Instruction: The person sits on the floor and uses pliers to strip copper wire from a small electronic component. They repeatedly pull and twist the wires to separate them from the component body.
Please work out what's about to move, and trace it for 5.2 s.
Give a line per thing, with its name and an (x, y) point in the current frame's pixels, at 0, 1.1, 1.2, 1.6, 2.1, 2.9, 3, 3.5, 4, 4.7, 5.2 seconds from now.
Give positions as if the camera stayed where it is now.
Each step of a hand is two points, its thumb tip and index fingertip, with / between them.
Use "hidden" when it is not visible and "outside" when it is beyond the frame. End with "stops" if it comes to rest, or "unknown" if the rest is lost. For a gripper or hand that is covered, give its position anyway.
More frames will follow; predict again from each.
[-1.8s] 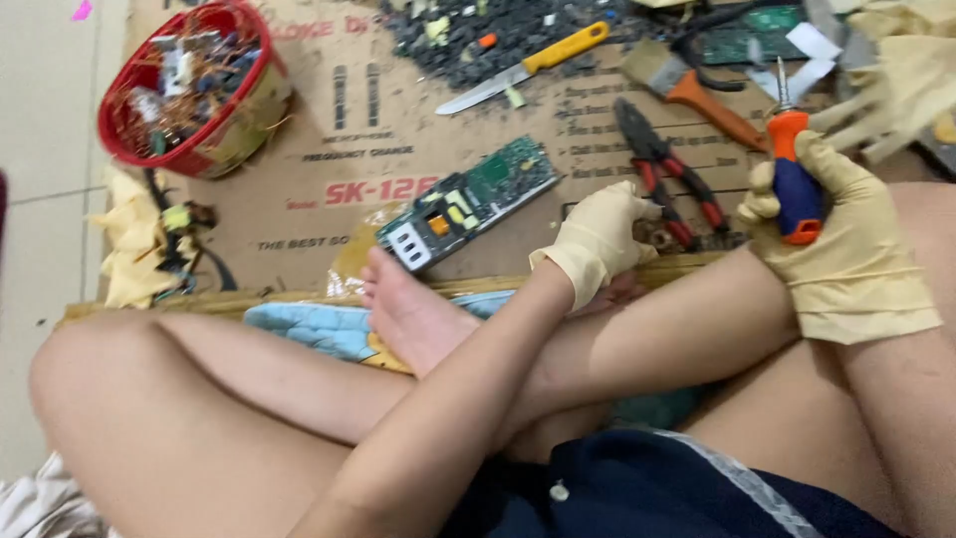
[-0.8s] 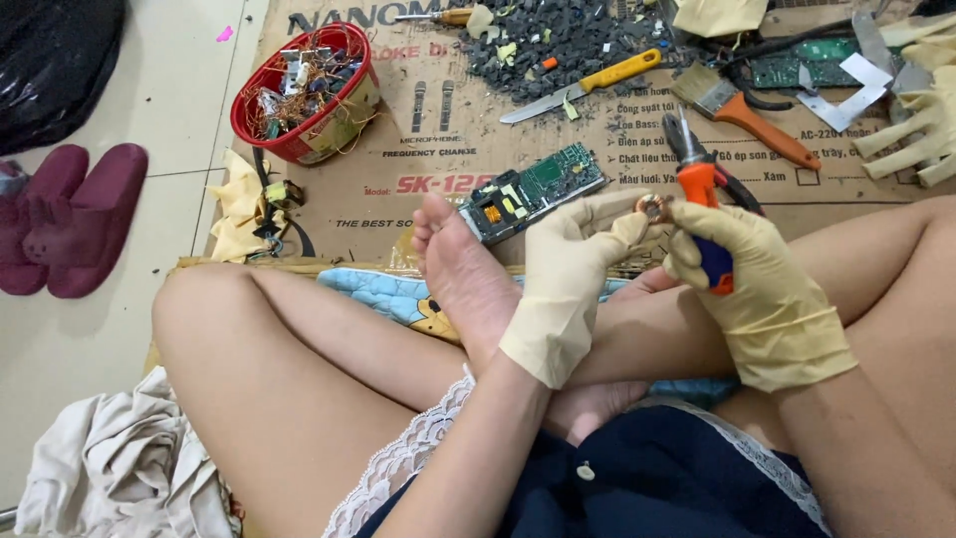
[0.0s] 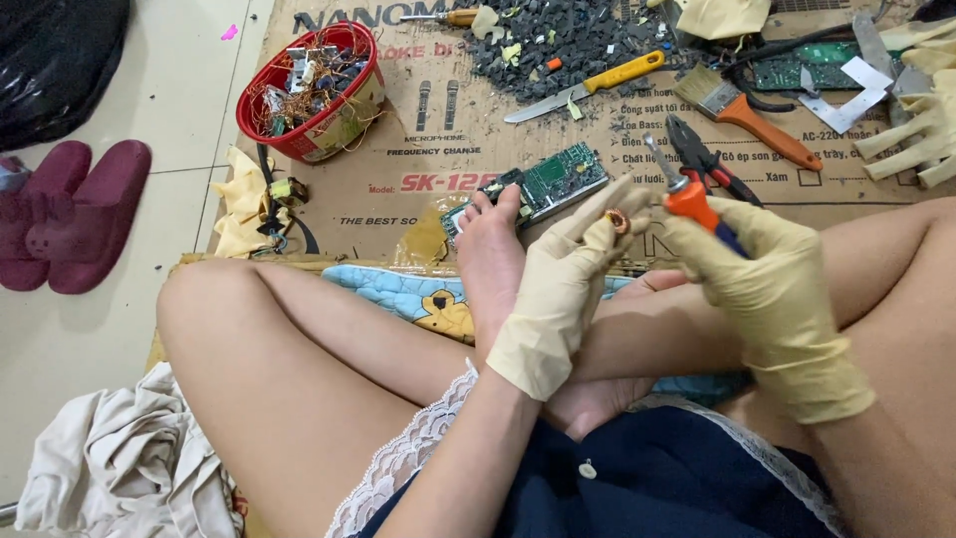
orange and blue screwdriver: (696, 208) (640, 262) (624, 268) (600, 292) (668, 216) (664, 235) stops
small copper wire coil: (617, 221) (587, 220) (582, 217) (585, 208) (536, 207) (590, 217) (590, 214) (616, 217) (605, 236) (600, 241) (624, 244)
left hand: (608, 227)/(620, 186) (565, 213)/(591, 208) (556, 206)/(585, 203) (556, 196)/(577, 201) (524, 191)/(547, 204) (576, 203)/(588, 213) (582, 211)/(596, 205) (617, 226)/(604, 186) (630, 256)/(623, 226) (613, 263)/(609, 228) (643, 263)/(634, 230)
right hand: (675, 233)/(675, 200) (646, 282)/(647, 253) (615, 262)/(639, 242) (638, 242)/(616, 279) (678, 208)/(691, 206) (597, 215)/(599, 232) (600, 213)/(600, 231) (627, 206)/(622, 227) (625, 205)/(622, 221) (620, 248)/(620, 249) (627, 245)/(633, 244)

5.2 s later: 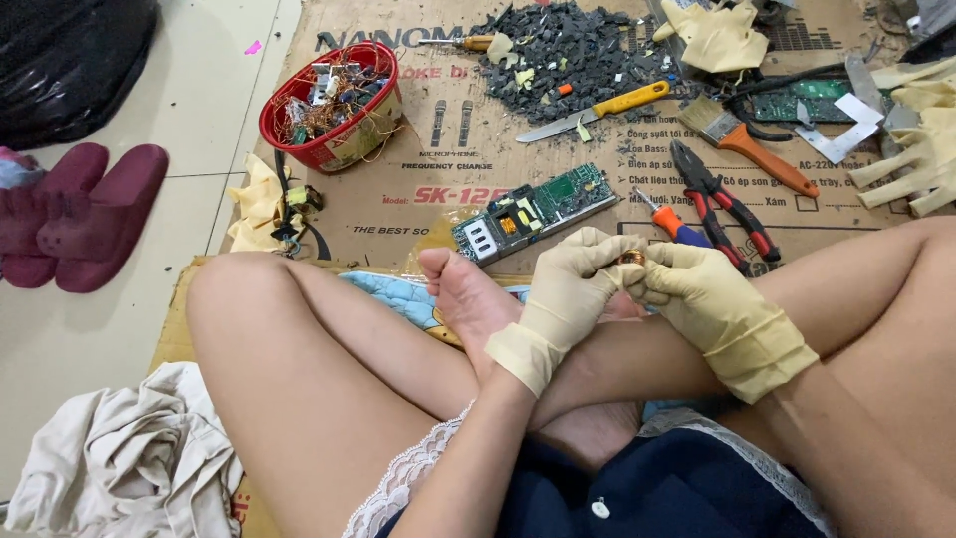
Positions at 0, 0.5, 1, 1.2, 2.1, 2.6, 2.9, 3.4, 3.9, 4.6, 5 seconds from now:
small copper wire coil: (630, 259) (611, 258) (617, 254) (614, 251) (594, 245) (560, 235) (564, 236) (584, 241) (585, 251) (592, 245) (607, 257)
left hand: (647, 277)/(640, 246) (625, 281)/(617, 260) (631, 272)/(624, 252) (631, 265)/(624, 247) (608, 262)/(601, 245) (580, 246)/(569, 223) (582, 248)/(573, 227) (603, 253)/(594, 227) (597, 267)/(594, 244) (605, 256)/(606, 230) (614, 277)/(615, 251)
right hand: (633, 259)/(639, 259) (616, 264)/(620, 253) (638, 248)/(638, 249) (638, 252)/(633, 260) (636, 238)/(633, 230) (601, 242)/(612, 189) (598, 262)/(584, 242) (585, 259)/(589, 256) (594, 258)/(594, 247) (617, 241)/(614, 230) (622, 259)/(628, 261)

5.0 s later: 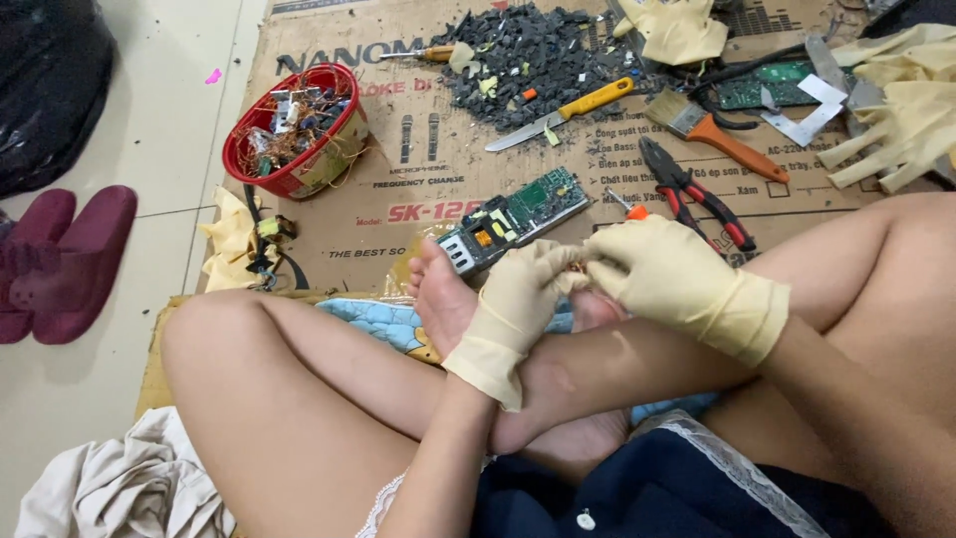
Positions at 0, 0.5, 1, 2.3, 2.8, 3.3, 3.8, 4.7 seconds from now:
small copper wire coil: (577, 266) (598, 260) (584, 239) (594, 231) (594, 226) (600, 251) (604, 248) (607, 243)
left hand: (586, 286)/(585, 259) (603, 273)/(597, 259) (597, 248)/(585, 233) (604, 237)/(596, 214) (608, 232)/(601, 217) (613, 274)/(610, 256) (622, 264)/(613, 234) (619, 259)/(615, 245)
right hand: (591, 267)/(599, 268) (606, 248)/(618, 261) (612, 236)/(611, 224) (591, 258)/(591, 267) (602, 255)/(596, 230) (611, 258)/(628, 245) (628, 245)/(622, 248) (638, 225)/(637, 231)

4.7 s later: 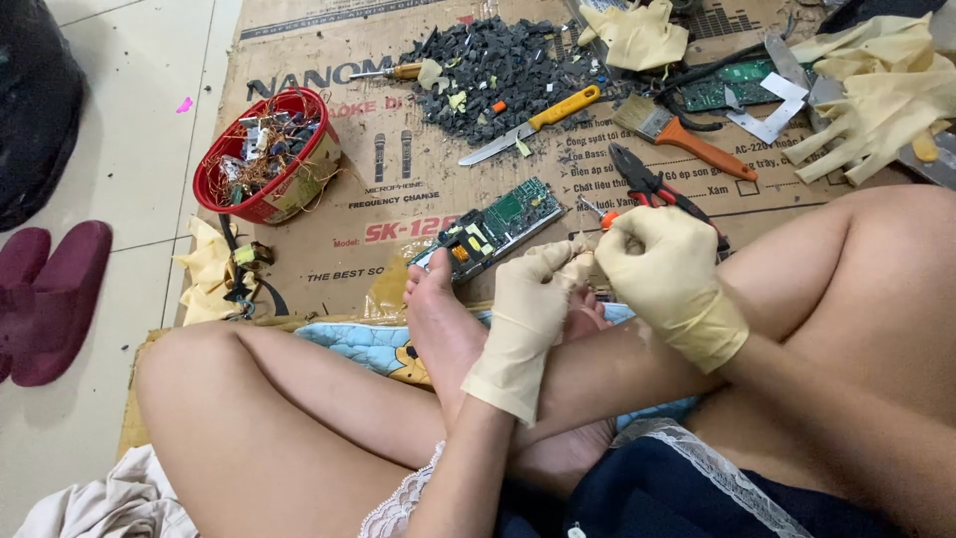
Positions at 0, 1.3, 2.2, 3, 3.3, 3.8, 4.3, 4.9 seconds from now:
small copper wire coil: (584, 251) (589, 247) (545, 242) (548, 269) (541, 256) (583, 235) (569, 226) (592, 222)
left hand: (596, 266)/(591, 252) (600, 255)/(596, 242) (510, 240)/(506, 246) (544, 258)/(541, 270) (543, 242)/(539, 236) (575, 229)/(583, 214) (571, 218)/(572, 207) (601, 230)/(596, 218)
right hand: (613, 232)/(612, 239) (623, 211)/(615, 213) (562, 255)/(560, 248) (566, 274)/(557, 256) (557, 268)/(562, 259) (578, 264)/(569, 262) (559, 251)/(563, 231) (599, 224)/(590, 210)

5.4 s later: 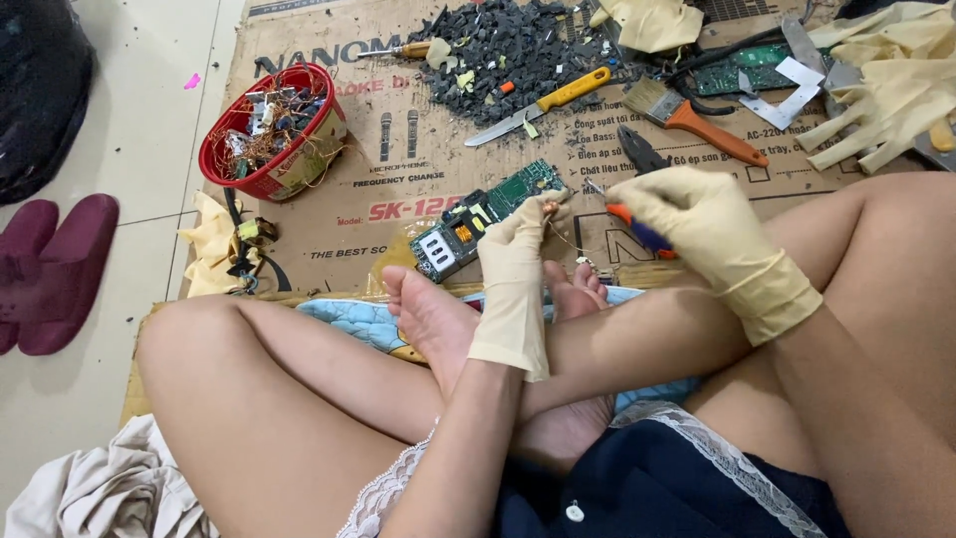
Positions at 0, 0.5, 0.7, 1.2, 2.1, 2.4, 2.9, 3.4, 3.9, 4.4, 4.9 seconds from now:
small copper wire coil: (550, 206) (545, 207) (547, 213) (577, 222) (580, 220) (575, 257) (572, 243) (571, 248) (559, 237) (548, 217) (588, 211)
left hand: (543, 191)/(552, 192) (537, 190)/(548, 196) (538, 193)/(549, 195) (595, 232)/(586, 204) (577, 221)/(579, 205) (573, 276)/(563, 272) (567, 239)/(571, 228) (572, 260)/(561, 258) (554, 246)/(556, 239) (544, 233)/(548, 224) (591, 219)/(596, 202)
right hand: (615, 194)/(614, 191) (565, 267)/(578, 263) (573, 238)/(579, 238) (582, 229)/(582, 230) (584, 231)/(579, 228) (577, 277)/(587, 274) (585, 223)/(591, 232) (575, 242)/(575, 236) (575, 211)/(581, 220) (565, 244)/(553, 216) (573, 230)/(569, 257)

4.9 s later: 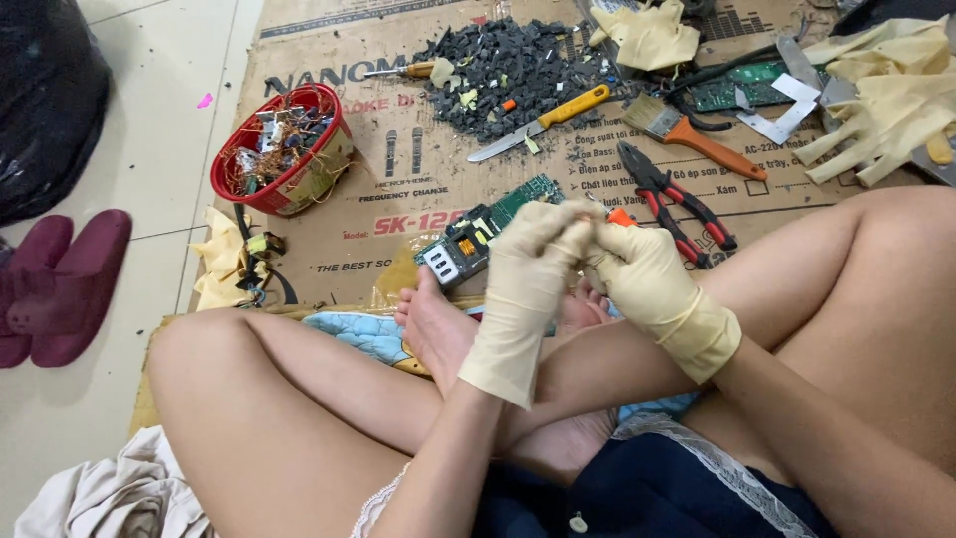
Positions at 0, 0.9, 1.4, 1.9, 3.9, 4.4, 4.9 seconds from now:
small copper wire coil: (589, 221) (585, 217) (553, 260) (561, 240) (556, 253) (567, 255) (539, 232)
left hand: (591, 229)/(596, 212) (583, 218)/(583, 205) (552, 281)/(560, 269) (573, 260)/(572, 234) (567, 281)/(556, 262) (578, 275)/(573, 259) (423, 253)/(449, 249)
right hand: (574, 240)/(571, 266) (581, 241)/(583, 213) (557, 272)/(545, 253) (584, 232)/(580, 232) (576, 248)/(568, 245) (621, 208)/(601, 212) (571, 245)/(541, 217)

